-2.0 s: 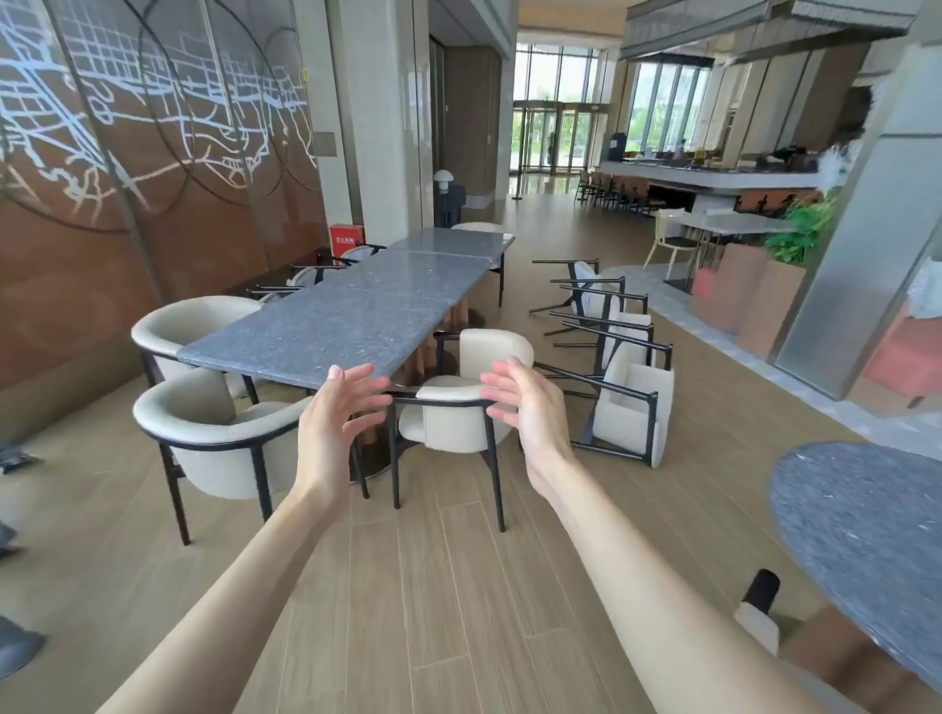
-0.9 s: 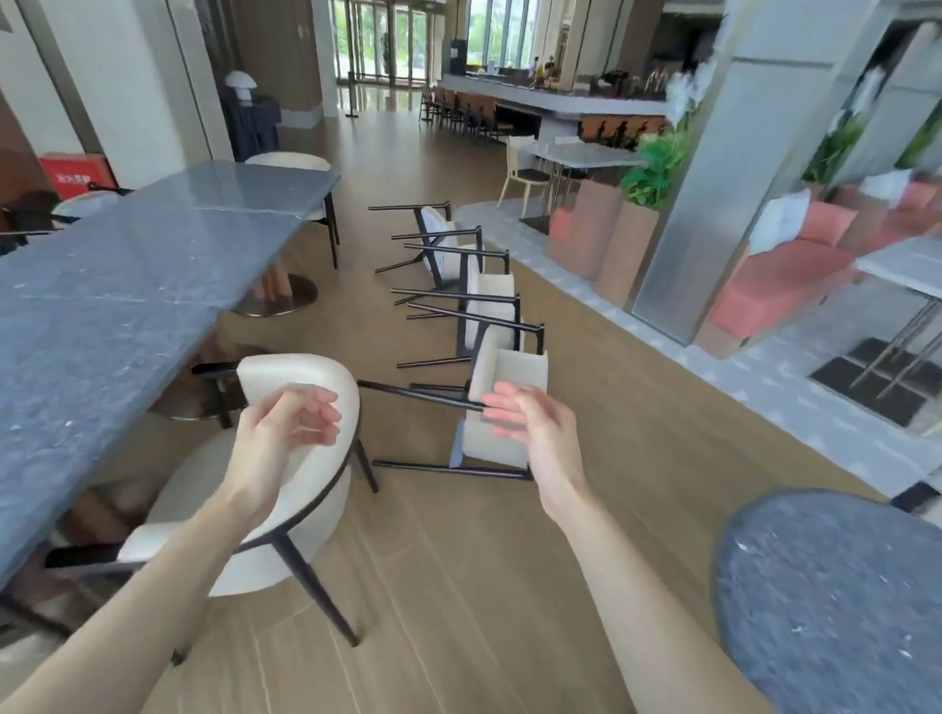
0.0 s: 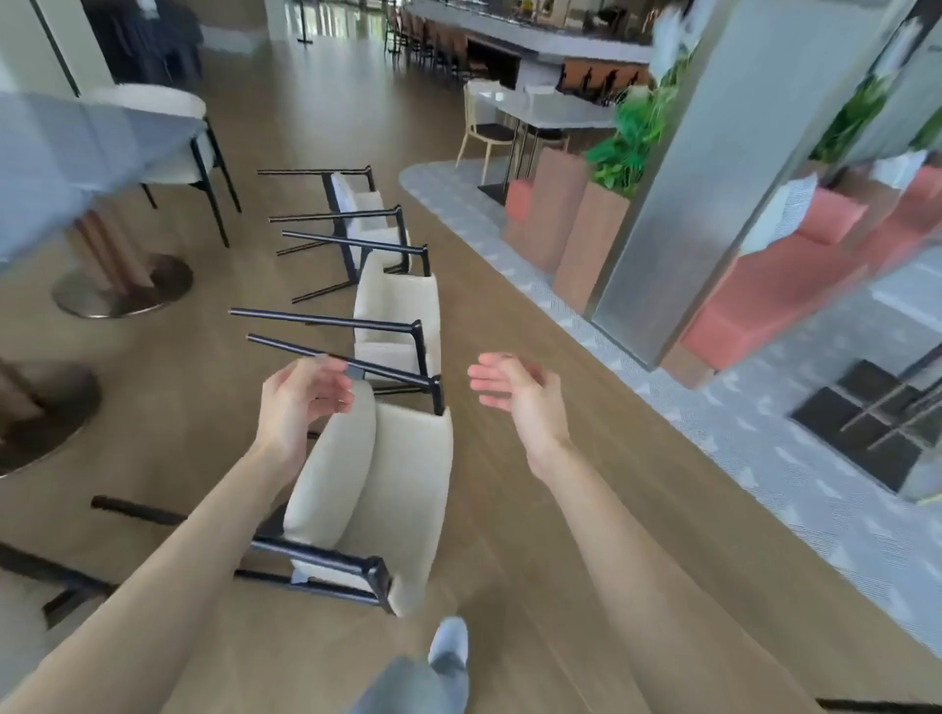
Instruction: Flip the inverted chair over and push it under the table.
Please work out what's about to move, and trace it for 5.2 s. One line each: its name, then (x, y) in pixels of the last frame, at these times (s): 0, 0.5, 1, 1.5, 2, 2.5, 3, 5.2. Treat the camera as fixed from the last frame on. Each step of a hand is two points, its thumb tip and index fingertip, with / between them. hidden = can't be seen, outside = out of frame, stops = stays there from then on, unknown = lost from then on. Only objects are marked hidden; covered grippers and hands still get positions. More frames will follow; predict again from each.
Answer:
cream armchair with black legs: (365, 486) (365, 486) (365, 486) (365, 486) (362, 510) (373, 487) (354, 414) (237, 354)
left hand: (329, 369)/(348, 372) (350, 328)/(366, 329) (398, 461)/(404, 448) (433, 522)/(443, 532) (415, 555)/(416, 579) (430, 541)/(429, 554) (421, 454)/(436, 480) (255, 362)/(235, 369)
right hand: (497, 364)/(479, 365) (467, 275)/(459, 286) (428, 352)/(428, 360) (441, 492)/(450, 492) (431, 500)/(432, 504) (442, 477)/(446, 480) (430, 400)/(443, 404) (292, 330)/(292, 328)

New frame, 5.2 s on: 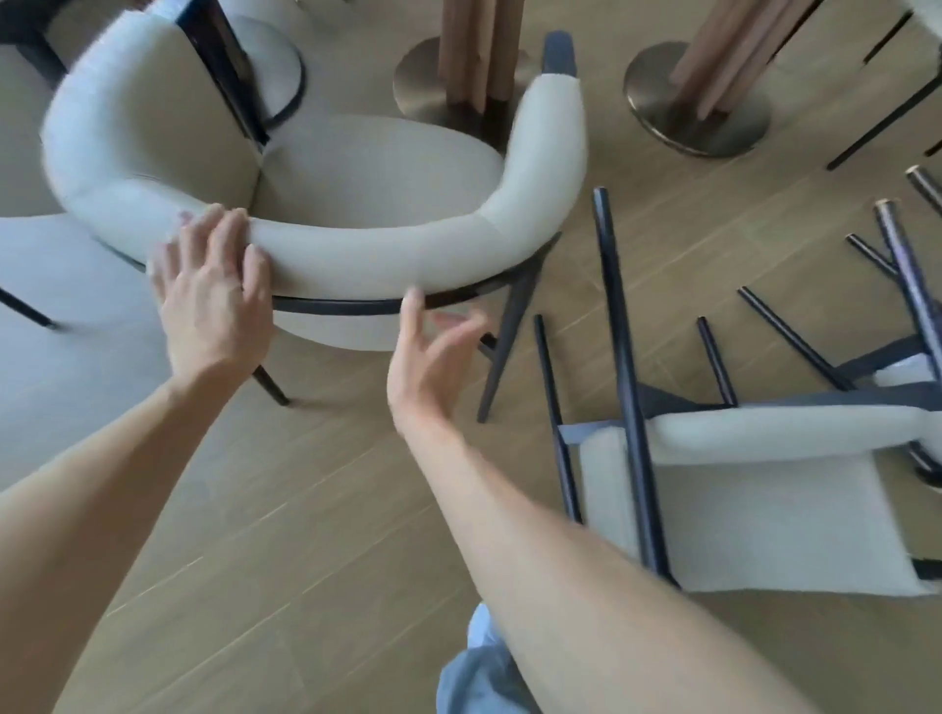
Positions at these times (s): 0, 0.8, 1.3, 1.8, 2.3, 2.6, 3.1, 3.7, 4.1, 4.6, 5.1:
cream armchair with black legs: (353, 213) (617, 215) stops
cream armchair with black legs: (758, 486) (758, 486) (758, 486) (638, 482) (662, 496) (707, 515) (800, 416) (815, 289) (800, 241) (774, 211) (758, 203)
left hand: (246, 247)/(237, 214) (699, 690)/(706, 694) (676, 660)/(678, 661) (640, 576)/(611, 568) (667, 615)/(637, 610) (749, 684)/(702, 683) (905, 609)/(851, 621) outside/(900, 405) outside/(902, 335) (912, 207)/(861, 249) (903, 205)/(859, 243)
right hand: (413, 300)/(456, 299) (811, 649)/(803, 656) (745, 648)/(739, 646) (724, 566)/(708, 563) (756, 596)/(742, 598) (852, 653)/(832, 660) outside outside outside outside outside

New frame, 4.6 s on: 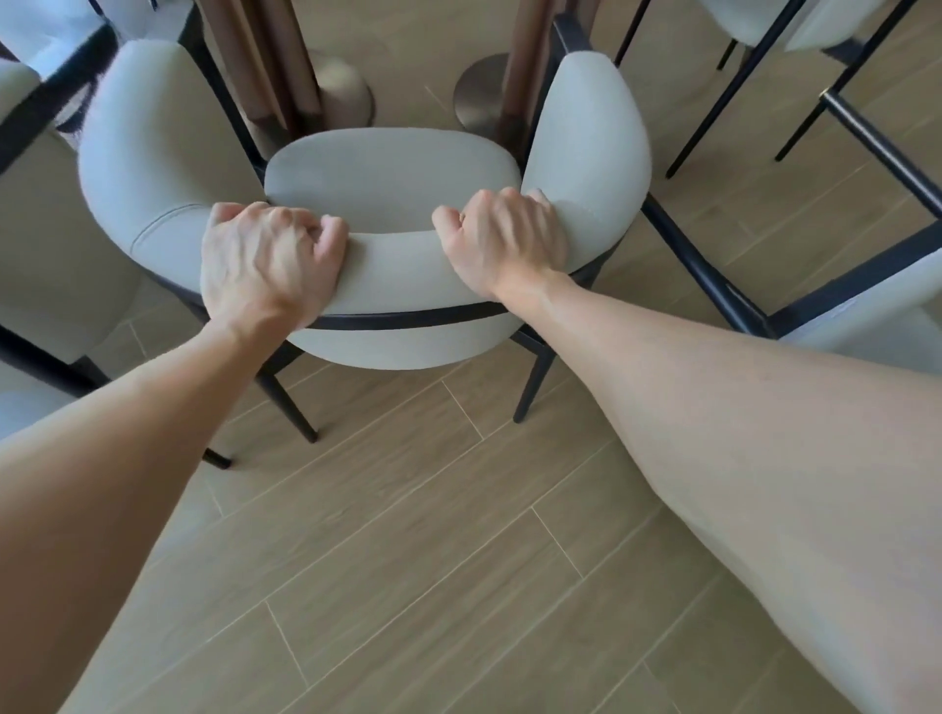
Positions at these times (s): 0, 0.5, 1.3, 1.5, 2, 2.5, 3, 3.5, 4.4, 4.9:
cream armchair with black legs: (383, 221) (373, 212) (499, 223) stops
cream armchair with black legs: (876, 317) (876, 317) (876, 317) (876, 317) (876, 317) (876, 317) (876, 317) (876, 317) (795, 407) (870, 402)
left hand: (315, 208)/(303, 265) (320, 207)/(306, 258) outside unknown
right hand: (459, 200)/(485, 253) (472, 199)/(487, 246) outside unknown

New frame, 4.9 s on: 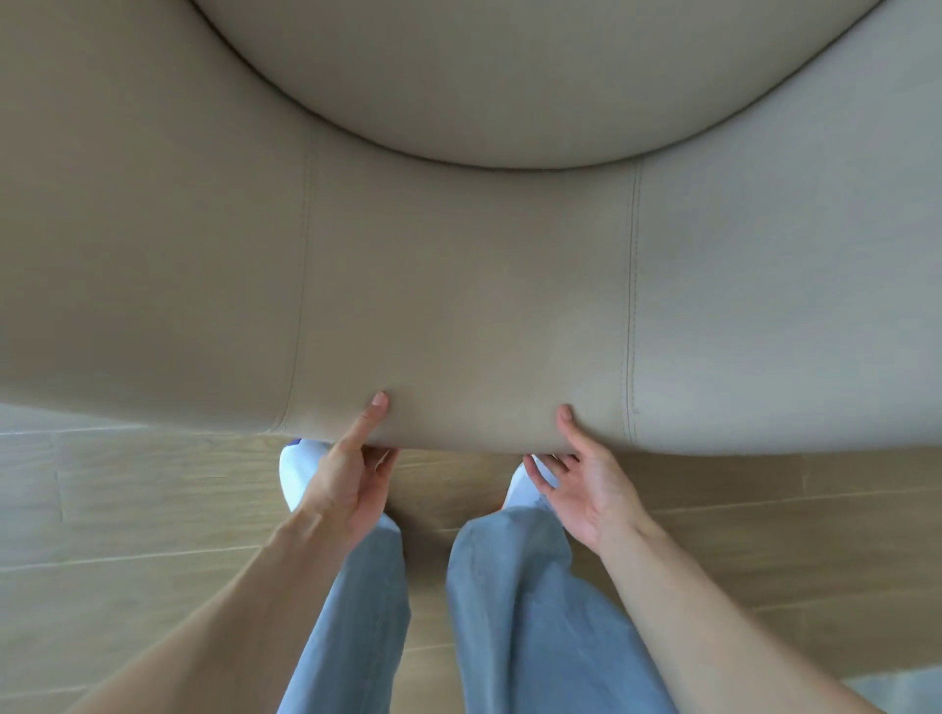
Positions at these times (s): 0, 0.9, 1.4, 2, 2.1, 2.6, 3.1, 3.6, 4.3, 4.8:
cream armchair with black legs: (486, 191) hidden hidden hidden hidden hidden hidden hidden hidden outside

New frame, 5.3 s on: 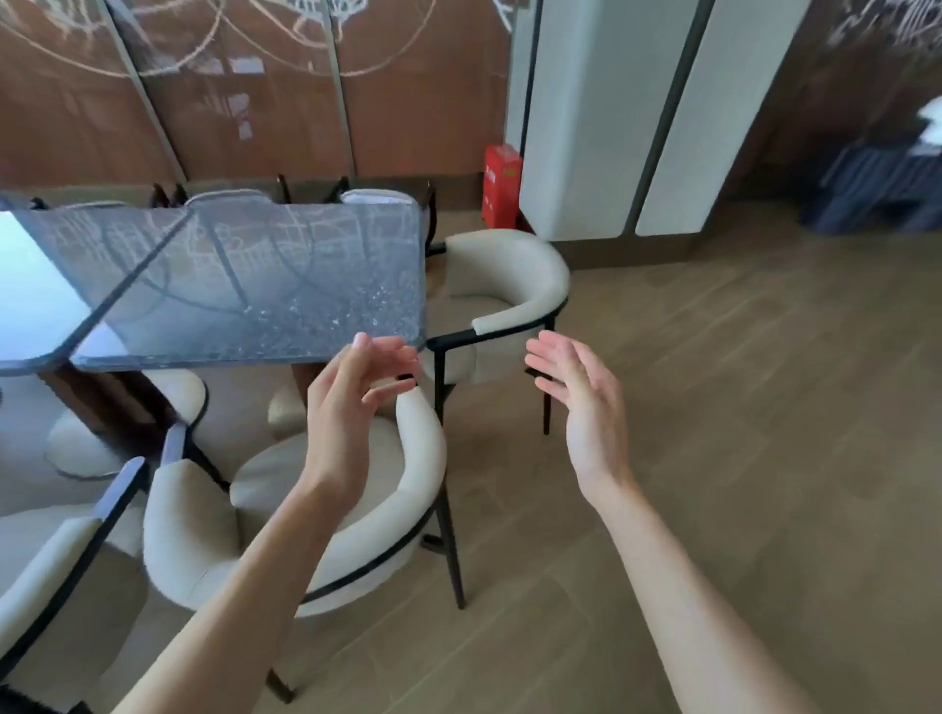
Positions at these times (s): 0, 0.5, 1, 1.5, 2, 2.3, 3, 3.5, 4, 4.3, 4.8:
left hand: (366, 339)/(405, 350) (614, 198)/(635, 198) (662, 129)/(677, 130) (669, 98)/(676, 102) (610, 83)/(618, 83) (559, 79)/(569, 77) (467, 71)/(474, 67) (411, 92)/(415, 89) (370, 100)/(373, 98) (376, 110)/(376, 108) (402, 113)/(400, 111)
right hand: (564, 341)/(535, 336) (776, 188)/(738, 186) (741, 132)/(724, 133) (734, 97)/(724, 101) (655, 67)/(650, 69) (597, 58)/(592, 61) (478, 67)/(476, 71) (423, 85)/(422, 86) (382, 87)/(382, 88) (369, 104)/(371, 101) (379, 105)/(381, 106)

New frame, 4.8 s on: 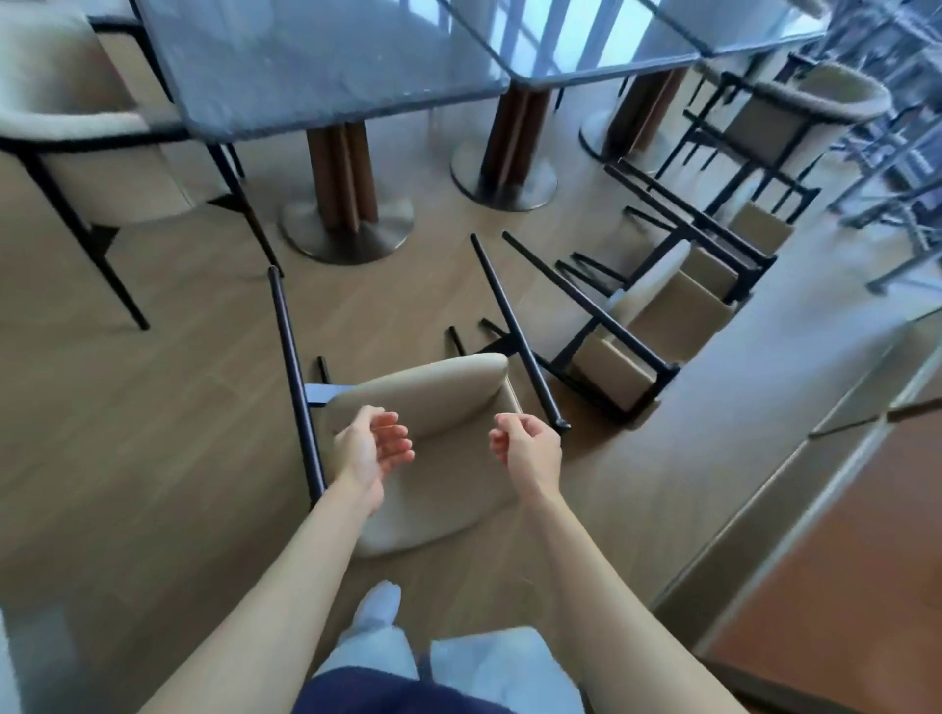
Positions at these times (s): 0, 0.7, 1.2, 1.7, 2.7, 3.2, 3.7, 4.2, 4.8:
cream armchair with black legs: (430, 442) (430, 442) (430, 442) (430, 442) (428, 429) (404, 343) (391, 301) (372, 263) (360, 261)
left hand: (381, 414)/(396, 422) (421, 497)/(434, 499) (427, 519)/(426, 533) (417, 520)/(419, 531) (416, 520)/(411, 540) (392, 407)/(375, 444) (354, 324)/(330, 368) (331, 266)/(308, 296) (398, 258)/(390, 281)
right hand: (502, 420)/(491, 425) (510, 464)/(506, 467) (466, 522)/(477, 527) (462, 509)/(462, 521) (485, 497)/(502, 521) (472, 384)/(494, 420) (452, 316)/(483, 338) (434, 253)/(458, 267) (456, 250)/(457, 269)

